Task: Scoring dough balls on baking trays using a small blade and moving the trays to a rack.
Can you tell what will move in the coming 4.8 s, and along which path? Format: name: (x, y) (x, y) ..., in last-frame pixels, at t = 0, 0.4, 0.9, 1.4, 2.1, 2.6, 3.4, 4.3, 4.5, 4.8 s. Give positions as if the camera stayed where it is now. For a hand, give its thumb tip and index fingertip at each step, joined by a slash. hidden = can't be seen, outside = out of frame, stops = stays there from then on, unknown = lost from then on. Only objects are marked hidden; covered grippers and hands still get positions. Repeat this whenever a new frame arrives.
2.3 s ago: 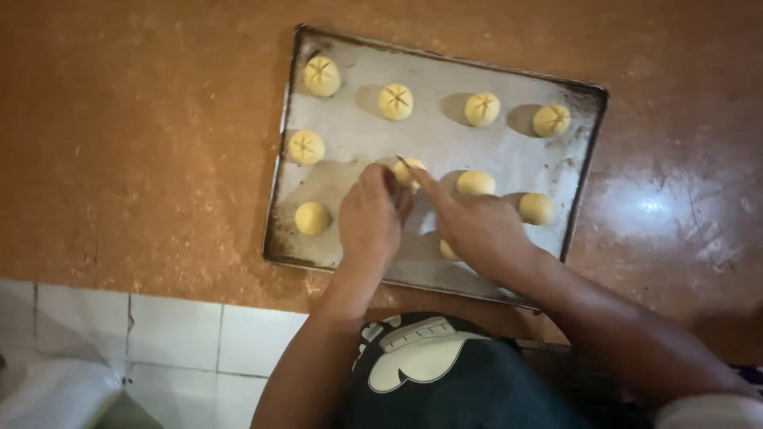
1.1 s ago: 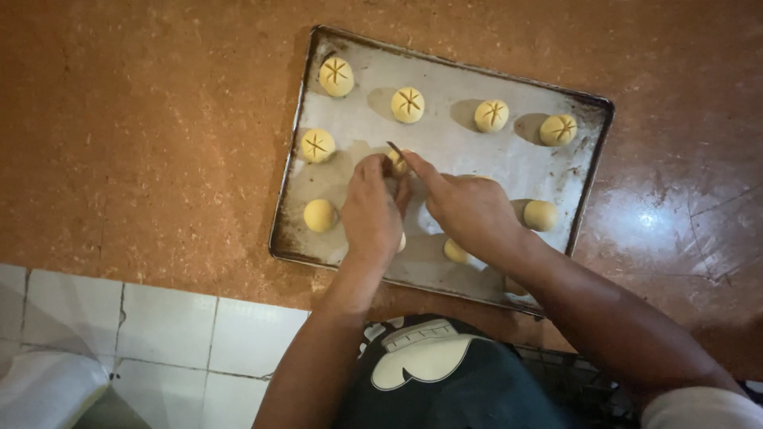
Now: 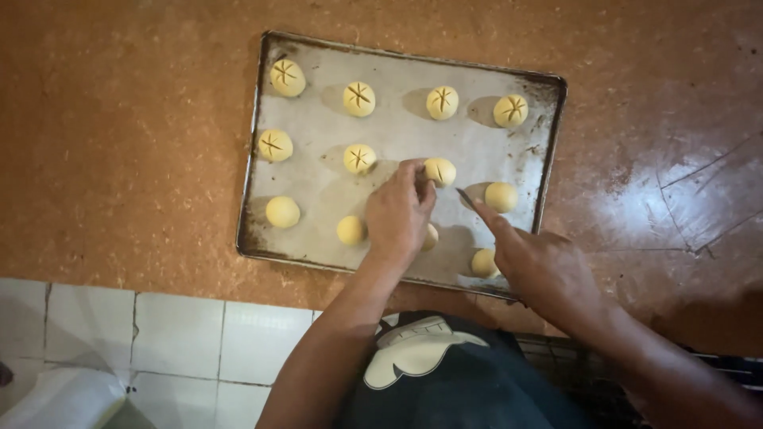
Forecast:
small scoring blade: (467, 199) (430, 161) (450, 176) (435, 162) (527, 201) (525, 225) (526, 203) (529, 225) (552, 246) (517, 218)
yellow dough ball: (501, 197) (501, 197) (501, 197) (501, 197) (501, 197) (502, 192) (496, 187) stops
left hand: (431, 185)/(417, 172) (432, 188)/(419, 176) (431, 184)/(414, 162) (433, 182)/(412, 161) (466, 202)/(451, 177) (493, 205)/(485, 184) (489, 196)/(482, 174) (485, 193)/(477, 182) (478, 209)/(469, 185) (378, 230)/(378, 210)
right hand: (503, 242)/(476, 203) (471, 205)/(446, 172) (494, 215)/(464, 184) (469, 199)/(445, 163) (553, 257)/(542, 213) (552, 278)/(536, 228) (553, 255)/(539, 214) (546, 274)/(532, 223) (562, 303)/(560, 250) (518, 262)/(519, 214)

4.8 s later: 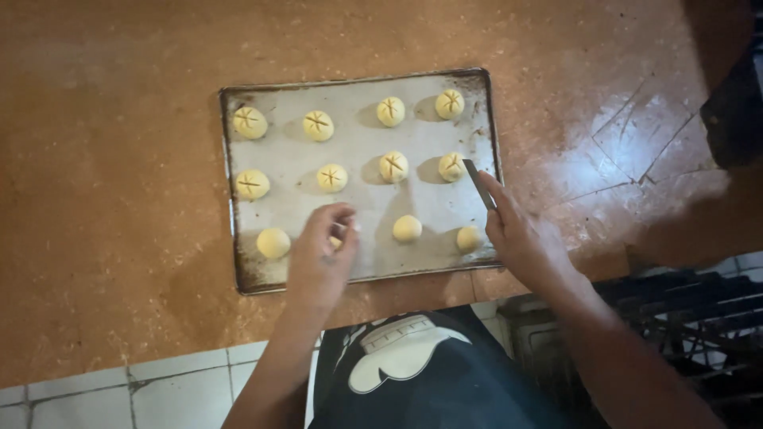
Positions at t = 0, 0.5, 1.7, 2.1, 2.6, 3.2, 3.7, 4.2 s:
small scoring blade: (478, 182) (469, 186) (248, 248) (253, 246) (233, 242) (235, 235) (335, 226) (321, 237)
yellow dough ball: (273, 243) (273, 243) (272, 238) (264, 237) (250, 237) stops
left hand: (361, 224)/(356, 207) (449, 170)/(437, 154) (277, 258)/(248, 252) (260, 256)/(238, 250) (263, 255)/(236, 249) (261, 251)/(229, 241) (266, 256)/(238, 246) (345, 259)/(320, 251)
right hand: (491, 220)/(479, 179) (480, 220)/(471, 183) (300, 274)/(255, 248) (307, 279)/(264, 245) (288, 267)/(249, 239) (286, 253)/(248, 232) (362, 258)/(335, 223) (368, 271)/(331, 237)

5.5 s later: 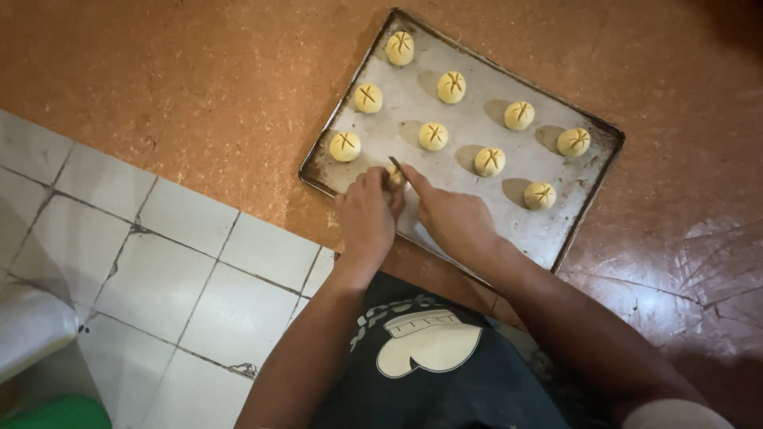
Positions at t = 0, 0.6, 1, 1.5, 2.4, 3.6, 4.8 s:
small scoring blade: (398, 167) (491, 236) (480, 227) (464, 197) (515, 237) (538, 285) (582, 296)
yellow dough ball: hidden (464, 220) (465, 215) (457, 205) stops
left hand: (402, 197)/(386, 178) (456, 236)/(444, 210) (462, 227)/(454, 210) (463, 224)/(452, 206) (459, 221)/(451, 204) (506, 268)/(511, 243) (506, 265)/(503, 243)
right hand: (432, 211)/(412, 174) (515, 274)/(503, 225) (504, 279)/(490, 231) (495, 250)/(480, 209) (544, 286)/(525, 239) (548, 333)/(538, 291) (575, 336)/(593, 286)

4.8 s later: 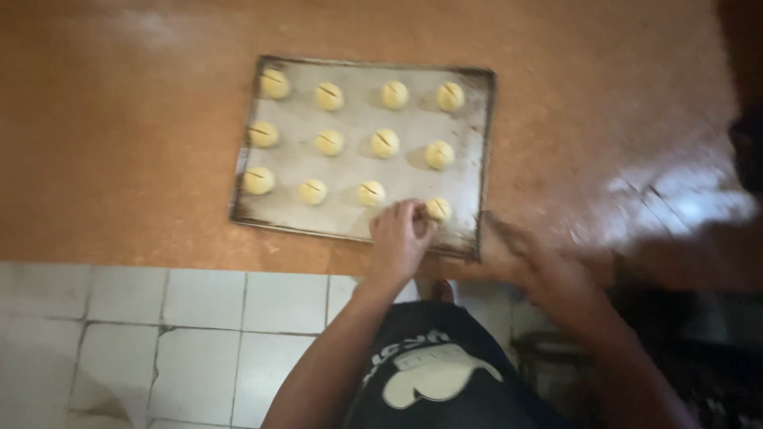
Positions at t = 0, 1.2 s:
small scoring blade: (497, 226) outside
left hand: (430, 227)/(418, 209) (261, 164)/(258, 175)
right hand: (505, 264)/(504, 214) outside

